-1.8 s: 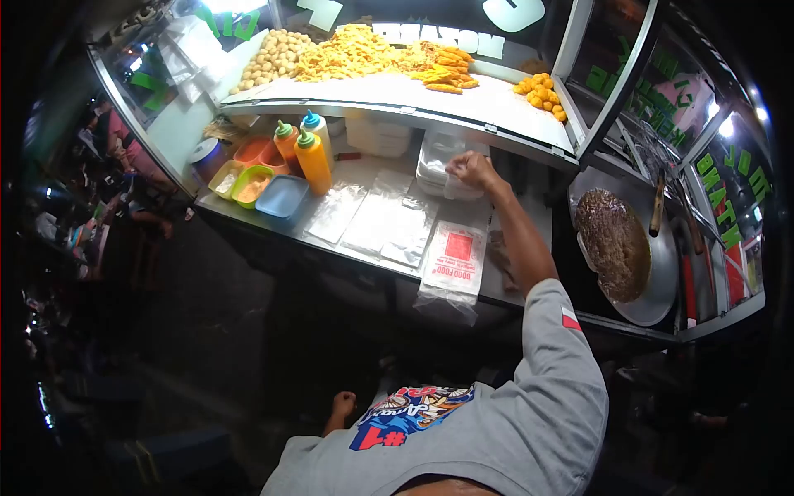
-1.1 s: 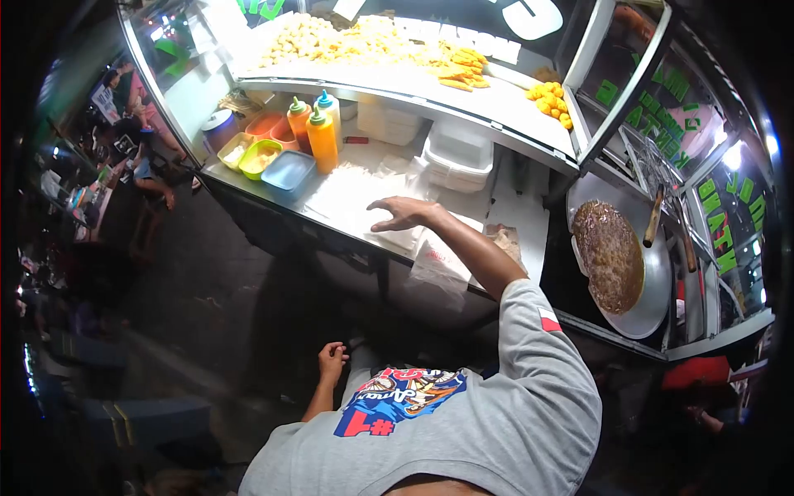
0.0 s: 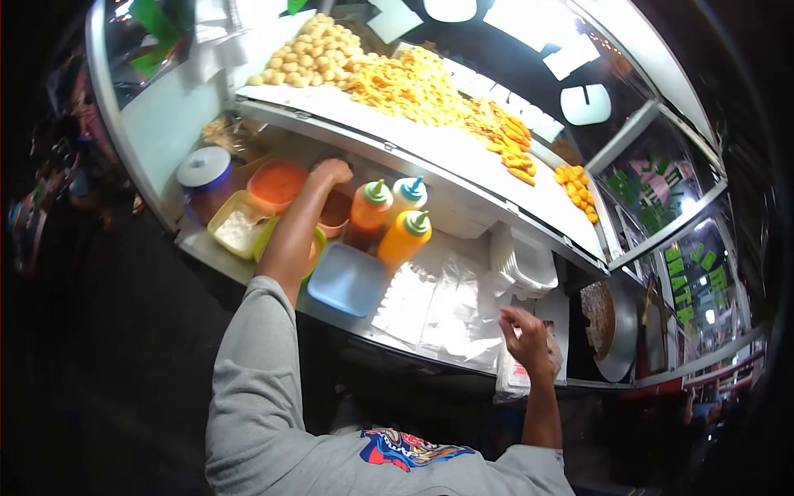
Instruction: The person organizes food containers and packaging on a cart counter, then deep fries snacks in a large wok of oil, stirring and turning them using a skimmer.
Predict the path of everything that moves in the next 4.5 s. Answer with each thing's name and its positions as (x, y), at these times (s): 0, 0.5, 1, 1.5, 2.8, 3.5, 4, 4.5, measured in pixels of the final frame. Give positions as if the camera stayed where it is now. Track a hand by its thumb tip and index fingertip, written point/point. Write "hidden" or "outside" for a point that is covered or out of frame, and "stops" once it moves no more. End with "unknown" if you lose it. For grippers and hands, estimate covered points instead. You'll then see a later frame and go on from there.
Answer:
tall stack of white foam clamshell boxes: (524, 263) (524, 263) (524, 263) (524, 263) (584, 327) (570, 366) (553, 316) (543, 292)
small stack of open white foam clamshell boxes: hidden hidden hidden (301, 159) (493, 370) (537, 403) (549, 364) hidden
left hand: (345, 174)/(341, 173) (348, 148)/(343, 151) (323, 142)/(320, 145) (266, 141)/(271, 141) (447, 421)/(435, 405) (525, 412)/(507, 391) (517, 367)/(509, 346) (532, 378)/(521, 353)
right hand: (504, 322)/(505, 311) (523, 376)/(525, 367) (516, 373)/(518, 365) (551, 351)/(554, 344) (600, 371)/(618, 346) (583, 421)/(595, 403) (578, 359)/(588, 334) (553, 330)/(560, 312)

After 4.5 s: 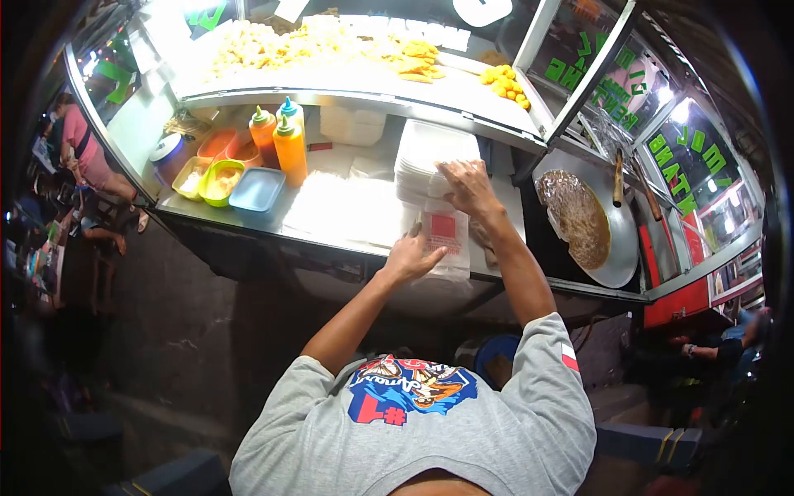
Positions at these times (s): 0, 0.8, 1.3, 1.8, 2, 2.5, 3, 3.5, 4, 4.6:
tall stack of white foam clamshell boxes: (435, 161) (429, 151) (423, 144) (429, 143) stops
stack of white foam clamshell boxes: (352, 125) (352, 125) (352, 125) (352, 125) (352, 125) (352, 125) (366, 125) (371, 123) (366, 130) (349, 131)
left hand: (442, 252)/(427, 228) (386, 228)/(386, 228) (393, 244)/(388, 241) (359, 143)/(349, 125) (355, 131)/(342, 111) (332, 115)/(314, 109) (337, 109)/(320, 105) (356, 112)/(343, 98) (351, 115)/(343, 105) (336, 133)/(318, 111)
right hand: (449, 193)/(440, 166) (447, 166)/(442, 142) (439, 157)/(437, 127) (492, 240)/(496, 244) (494, 282)/(496, 285) (490, 296)/(492, 297) (487, 297)/(490, 298) (379, 195)/(380, 170) (357, 151)/(358, 128) (367, 132)/(360, 123)

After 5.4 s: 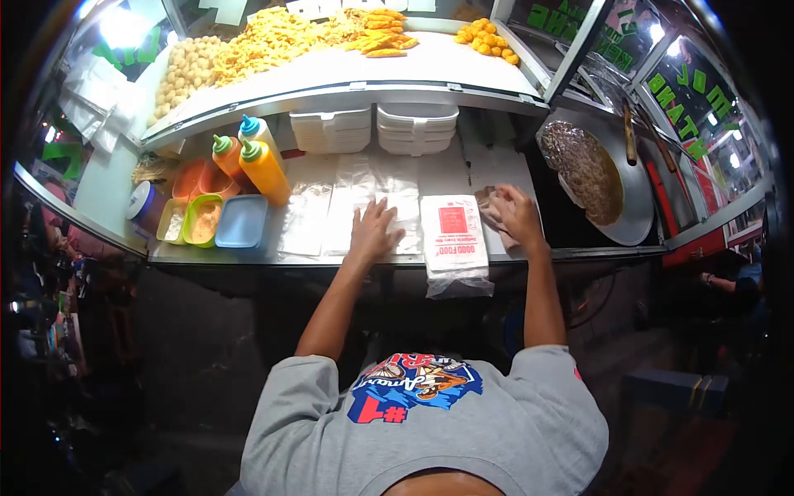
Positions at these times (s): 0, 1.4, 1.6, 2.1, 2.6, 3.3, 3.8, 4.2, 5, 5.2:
brown wiping cloth: (495, 211) (525, 191) (499, 206) (498, 215) stops
wire skimmer with dark wooden handle: (655, 136) (655, 136) (655, 136) (655, 136) (655, 136) (655, 136) (655, 136) (657, 134) (680, 239) (682, 239)
left hand: (397, 229)/(393, 211) (396, 412)/(391, 411) (392, 411)/(387, 413) (407, 403)/(399, 384) (441, 422)/(434, 425) (513, 407)/(505, 415) (551, 340)/(546, 324) (552, 396)/(544, 393) (563, 384)/(556, 381) (559, 393)/(551, 391)
right hand: (497, 203)/(498, 188) (527, 205)/(521, 198) (515, 231)/(510, 219) (488, 399)/(488, 389) (531, 401)/(532, 402) (622, 325)/(620, 324) (691, 204)/(678, 200) (666, 141)/(658, 142) (684, 271)/(688, 259) (696, 254)/(696, 243)

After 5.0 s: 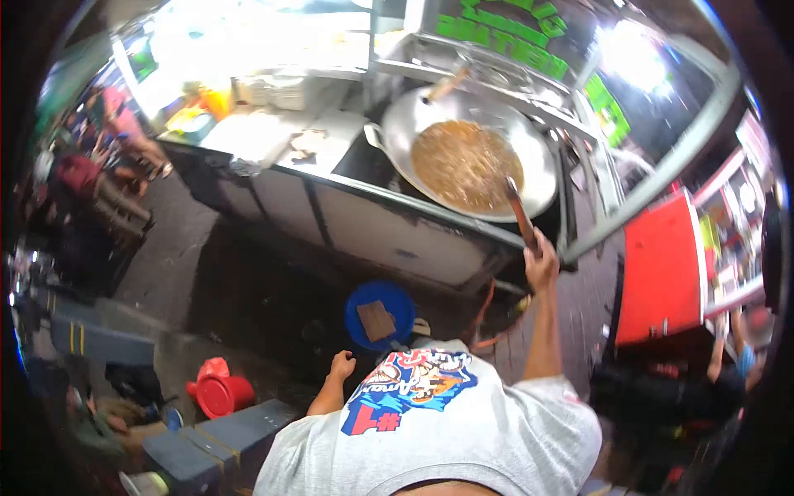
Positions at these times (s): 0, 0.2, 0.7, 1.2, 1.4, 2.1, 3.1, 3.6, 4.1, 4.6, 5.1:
wire skimmer with dark wooden handle: (512, 192) (529, 203) (502, 201) (489, 165) (498, 151) (464, 162) (535, 199) (498, 191) (483, 156) (506, 148) (446, 164)
batch of golden fried snacks: hidden hidden (468, 163) (475, 120) (470, 116) (442, 133) (498, 174) (474, 144) (468, 122) (451, 149) (431, 143)
left hand: (353, 359)/(350, 353) (348, 369)/(344, 364) (356, 367)/(344, 359) (358, 352)/(347, 343) (354, 352)/(343, 344) (353, 362)/(344, 354) (354, 358)/(347, 350) (354, 360)/(347, 353) (354, 357)/(345, 351) (353, 375)/(343, 368) (351, 371)/(337, 362)
right hand: (530, 249)/(537, 230) (567, 234)/(563, 216) (518, 220)/(516, 219) (494, 180)/(494, 179) (519, 172)/(516, 167) (469, 185)/(471, 180) (576, 220)/(561, 205) (515, 216)/(507, 205) (492, 172)/(493, 172) (519, 173)/(519, 165) (451, 190)/(452, 185)

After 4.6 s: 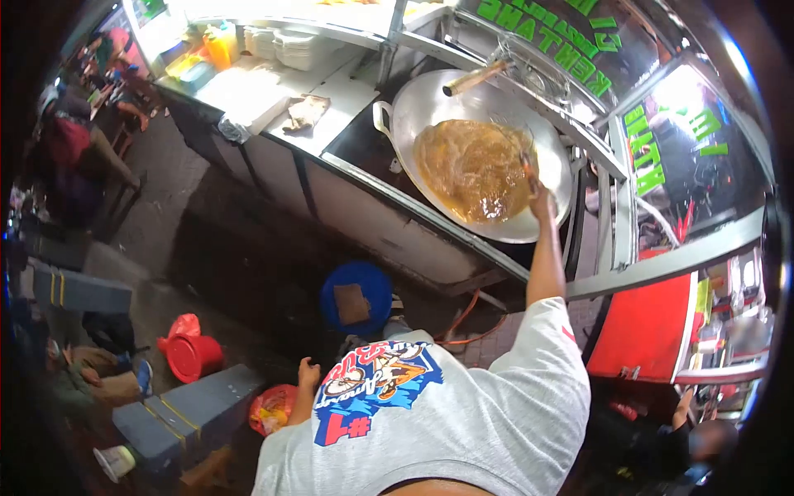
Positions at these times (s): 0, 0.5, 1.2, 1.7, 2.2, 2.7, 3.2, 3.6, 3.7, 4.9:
wire skimmer with dark wooden handle: (526, 161) (455, 165) (536, 234) (515, 218) (505, 170) (518, 156) (459, 176) (501, 214) (527, 222) (520, 150)
batch of golden fried snacks: (465, 149) (443, 139) (492, 214) (490, 170) (506, 126) (475, 137) (454, 149) (468, 195) (471, 206) (484, 117)
left hand: (317, 364)/(308, 355) (316, 361)/(303, 348) (324, 343)/(317, 332) (324, 349)/(321, 342) (322, 348)/(318, 342) (318, 359)/(314, 354) (322, 354)/(317, 348) (323, 345)/(320, 339) (321, 342)/(318, 336) (317, 348)/(314, 342)
right hand: (534, 192)/(535, 183) (455, 196)/(456, 190) (573, 286)/(572, 258) (533, 254)/(528, 239) (509, 187)/(508, 193) (527, 187)/(527, 176) (464, 214)/(466, 195) (525, 265)/(526, 242) (554, 276)/(554, 253) (537, 172)/(537, 164)

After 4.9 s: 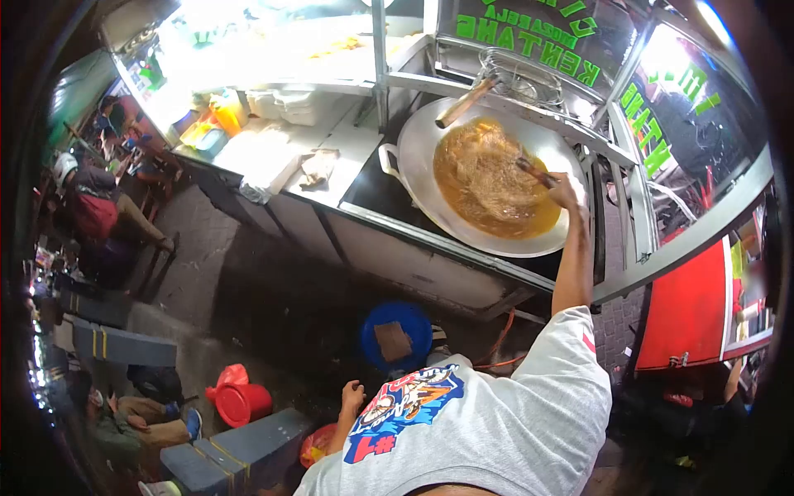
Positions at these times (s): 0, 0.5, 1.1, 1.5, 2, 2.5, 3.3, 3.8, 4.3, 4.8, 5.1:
wire skimmer with dark wooden handle: (524, 164) (486, 195) (505, 244) (553, 270) (521, 220) (527, 181) (459, 204) (498, 236) (566, 258) (516, 204) (541, 184)
batch of golden fried snacks: (481, 140) (457, 175) (458, 233) (493, 228) (505, 166) (483, 151) (446, 164) (470, 217) (505, 228) (496, 176) (492, 171)
left hand: (360, 385)/(357, 380) (360, 392)/(356, 387) (359, 399)/(359, 399) (367, 393)/(367, 405) (367, 396)/(363, 405) (358, 386)/(365, 397) (361, 387)/(360, 391) (370, 372)/(369, 374) (372, 371)/(369, 373) (367, 381)/(365, 382) (364, 382)/(364, 384)
right hand: (544, 181)/(543, 174) (490, 219)/(493, 216) (534, 286)/(534, 266) (595, 290)/(588, 273) (533, 244)/(525, 224) (551, 201)/(546, 193) (464, 240)/(466, 234) (526, 279)/(526, 257) (606, 287)/(598, 266) (527, 227)/(524, 209) (560, 205)/(558, 193)

